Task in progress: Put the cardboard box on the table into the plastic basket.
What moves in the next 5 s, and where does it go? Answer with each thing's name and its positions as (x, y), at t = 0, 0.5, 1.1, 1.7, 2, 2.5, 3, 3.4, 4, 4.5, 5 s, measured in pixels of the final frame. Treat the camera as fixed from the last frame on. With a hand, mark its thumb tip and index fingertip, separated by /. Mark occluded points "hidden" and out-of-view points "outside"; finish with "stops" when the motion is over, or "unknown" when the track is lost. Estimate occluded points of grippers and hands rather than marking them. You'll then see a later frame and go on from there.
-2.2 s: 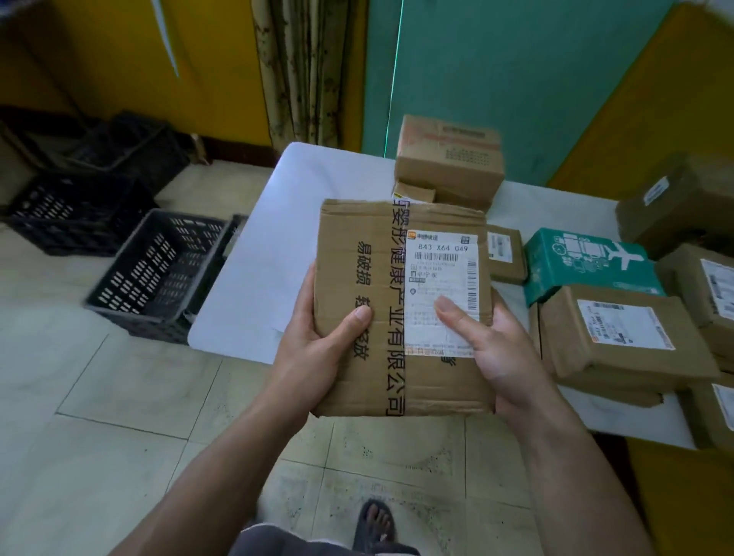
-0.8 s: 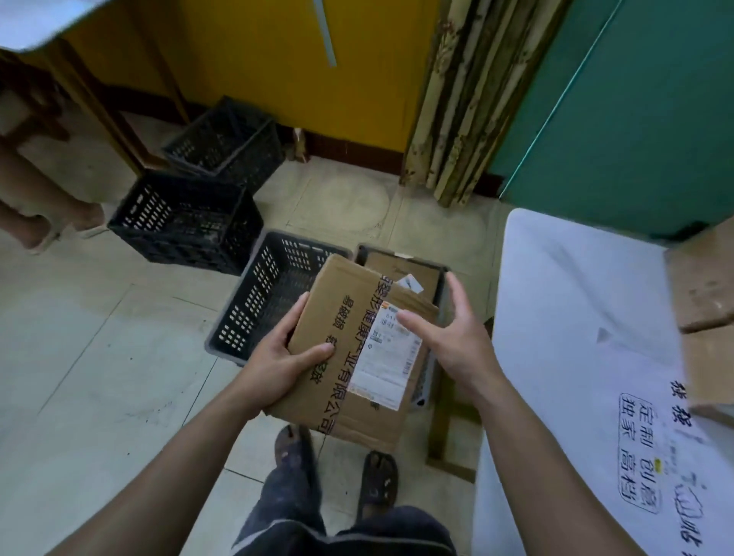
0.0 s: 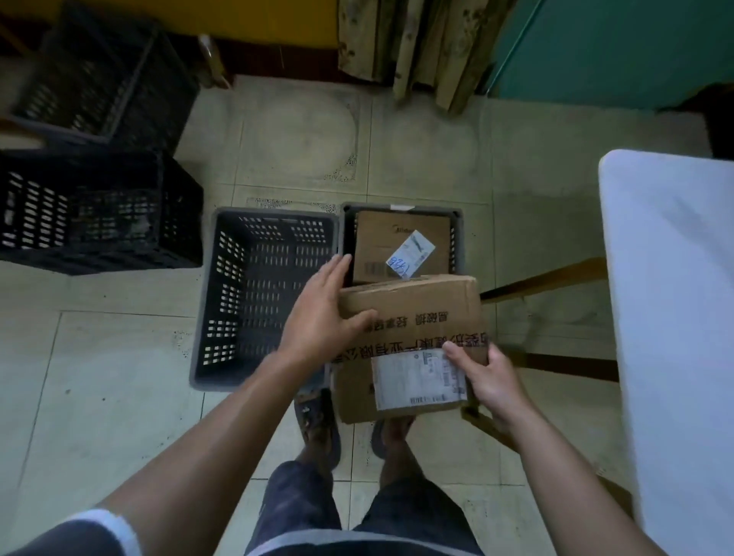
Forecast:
cardboard box with black Chinese lettering: (407, 347) (407, 328) (392, 315) (383, 315) (384, 312) (386, 315) (386, 315) (386, 315) (387, 314) (386, 328) (386, 328)
Midea cardboard box: (401, 244) (401, 244) (401, 244) (401, 244) (401, 244) (400, 248) (397, 250) (397, 249) (398, 250) (406, 263) (406, 263)
left hand: (379, 310)/(348, 249) (373, 325)/(359, 308) (373, 324)/(351, 299) (381, 329)/(370, 305) (382, 321)/(372, 301) (369, 287)/(363, 259) (365, 295)/(358, 264) (366, 300)/(360, 267) (366, 303)/(359, 268) (380, 296)/(375, 272) (425, 320)/(420, 292)
right hand: (441, 347)/(454, 343) (428, 327)/(458, 327) (413, 320)/(432, 322) (404, 318)/(416, 322) (418, 310)/(433, 306) (435, 277)/(445, 273) (430, 282)/(442, 279) (427, 280)/(439, 273) (406, 322)/(406, 316) (412, 305)/(416, 293) (469, 310)/(474, 293)

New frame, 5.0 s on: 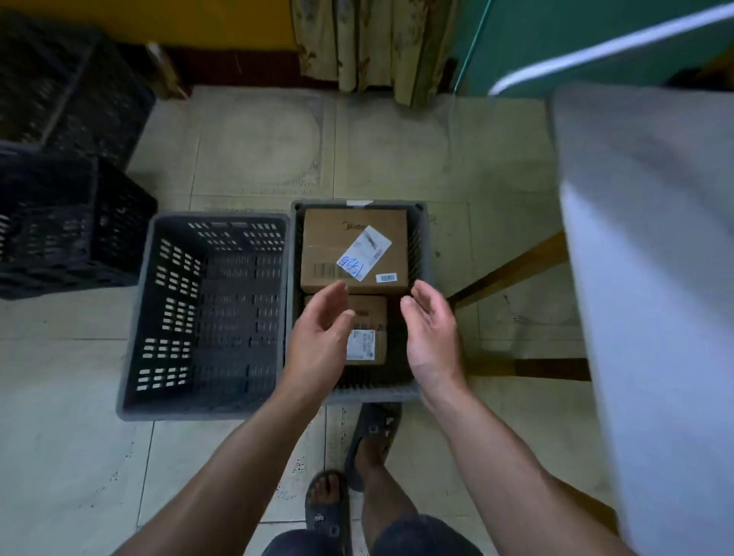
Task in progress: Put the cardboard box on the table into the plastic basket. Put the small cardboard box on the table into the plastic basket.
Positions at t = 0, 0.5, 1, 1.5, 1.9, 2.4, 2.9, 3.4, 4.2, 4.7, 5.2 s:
left hand: (349, 310)/(345, 277) (548, 538)/(561, 448) unknown
right hand: (406, 296)/(415, 276) outside/(649, 470) unknown

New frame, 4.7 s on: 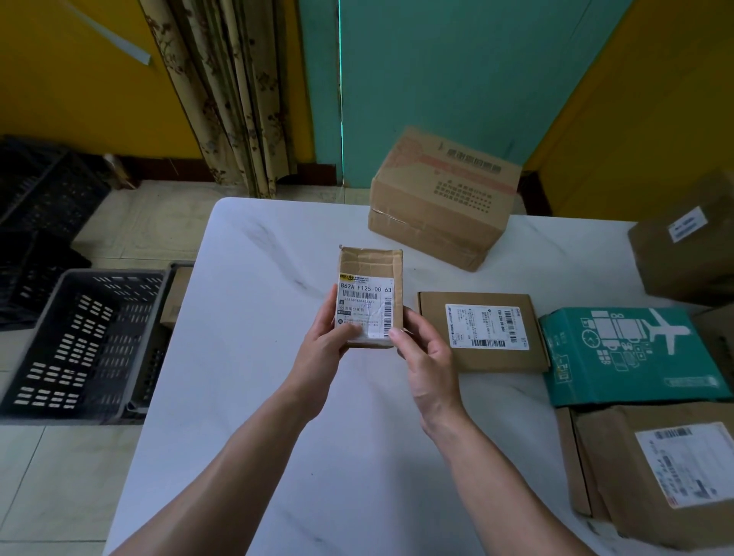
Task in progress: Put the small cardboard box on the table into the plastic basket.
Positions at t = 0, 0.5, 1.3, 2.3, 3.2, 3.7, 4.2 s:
small cardboard box with yellow-marked label: (369, 296) (364, 292) (391, 296) (425, 300) (413, 297) (408, 297) (378, 313)
large cardboard box with red stripe: (444, 198) (444, 198) (455, 231) (463, 234) stops
left hand: (354, 334)/(354, 287) (351, 327)/(345, 281) (376, 329)/(376, 284) (411, 346)/(399, 291) (395, 327)/(386, 273) (385, 297)/(392, 271) (355, 332)/(350, 293)
right hand: (392, 330)/(387, 308) (484, 233)/(509, 238) (505, 245)/(505, 240) (435, 320)/(437, 287) (424, 317)/(423, 285) (432, 325)/(426, 284) (397, 325)/(391, 309)

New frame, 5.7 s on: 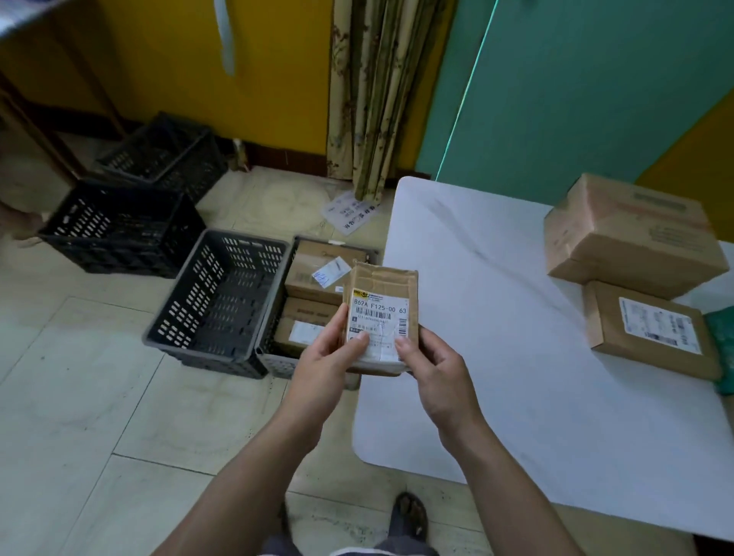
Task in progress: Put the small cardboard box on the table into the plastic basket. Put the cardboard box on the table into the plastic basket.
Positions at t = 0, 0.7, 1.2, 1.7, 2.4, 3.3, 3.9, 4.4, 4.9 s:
small cardboard box with yellow-marked label: (381, 318) (265, 305) (302, 292) (343, 312) (348, 325) (350, 327) (352, 327) (352, 327) hidden
left hand: (365, 339)/(361, 300) (246, 324)/(252, 301) (289, 304)/(288, 290) (310, 322)/(308, 314) (311, 335)/(312, 328) (311, 342)/(316, 329) (309, 286)/(313, 281) (332, 267)/(343, 260) (527, 323)/(534, 314)
right hand: (398, 337)/(386, 326) (275, 318)/(286, 311) (310, 303)/(321, 306) (346, 323)/(344, 323) (346, 334)/(351, 340) (342, 334)/(345, 342) (332, 303)/(333, 305) (351, 291)/(356, 289) (593, 358)/(588, 350)

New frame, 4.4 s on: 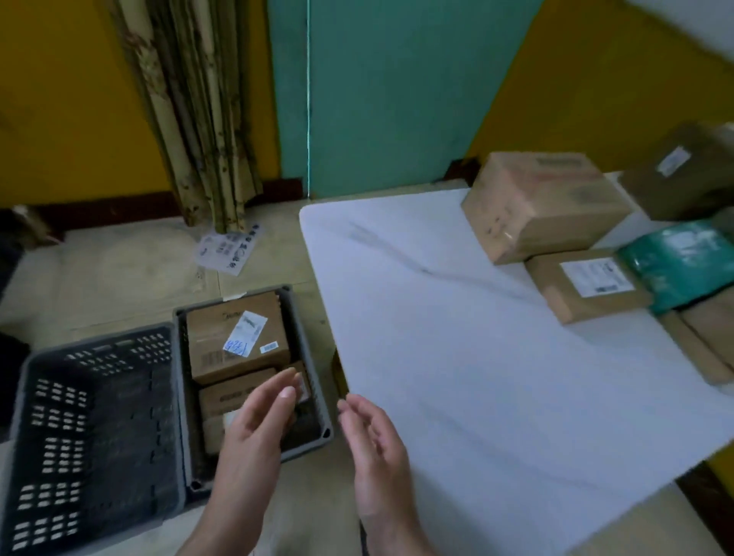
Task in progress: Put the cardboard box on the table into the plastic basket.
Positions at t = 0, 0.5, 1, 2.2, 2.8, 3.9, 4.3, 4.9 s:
flat cardboard mailer box with white label: (588, 283) (588, 283) (588, 283) (573, 301) (574, 313) (603, 285) (601, 284) (617, 283)
left hand: (292, 391)/(303, 372) (553, 354)/(550, 338) (601, 313)/(591, 302) (578, 291)/(541, 292) (588, 328)/(571, 330) (644, 289)/(624, 275) (655, 234)/(621, 238) (665, 248)/(641, 238)
right hand: (333, 410)/(335, 400) (616, 357)/(604, 348) (674, 319)/(666, 312) (609, 298)/(600, 284) (646, 314)/(654, 295) (688, 266)/(677, 233) (689, 273)/(687, 229) (699, 233)/(687, 216)

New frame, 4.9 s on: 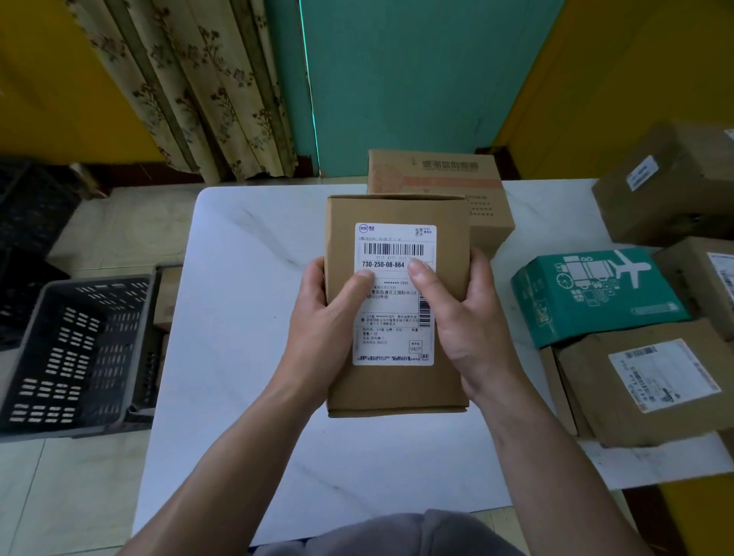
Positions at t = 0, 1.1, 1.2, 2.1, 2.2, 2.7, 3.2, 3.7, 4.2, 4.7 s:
flat cardboard mailer box with white label: (397, 304) (399, 301) (396, 298) (384, 290) (380, 287) (356, 292) (320, 296) (267, 321) (263, 353) (94, 405)
left hand: (366, 274)/(362, 260) (377, 301)/(335, 230) (377, 298)/(330, 230) (358, 312)/(322, 234) (354, 310)/(317, 240) (326, 305)/(294, 254) (283, 345)/(260, 261) (240, 344)/(202, 279) (223, 365)/(193, 311) (72, 442)/(24, 373)
right hand: (410, 263)/(434, 243) (415, 284)/(434, 247) (413, 283)/(433, 244) (398, 299)/(435, 233) (395, 301)/(428, 237) (371, 316)/(415, 242) (343, 327)/(382, 244) (300, 353)/(335, 267) (294, 339)/(325, 291) (152, 383)/(177, 326)

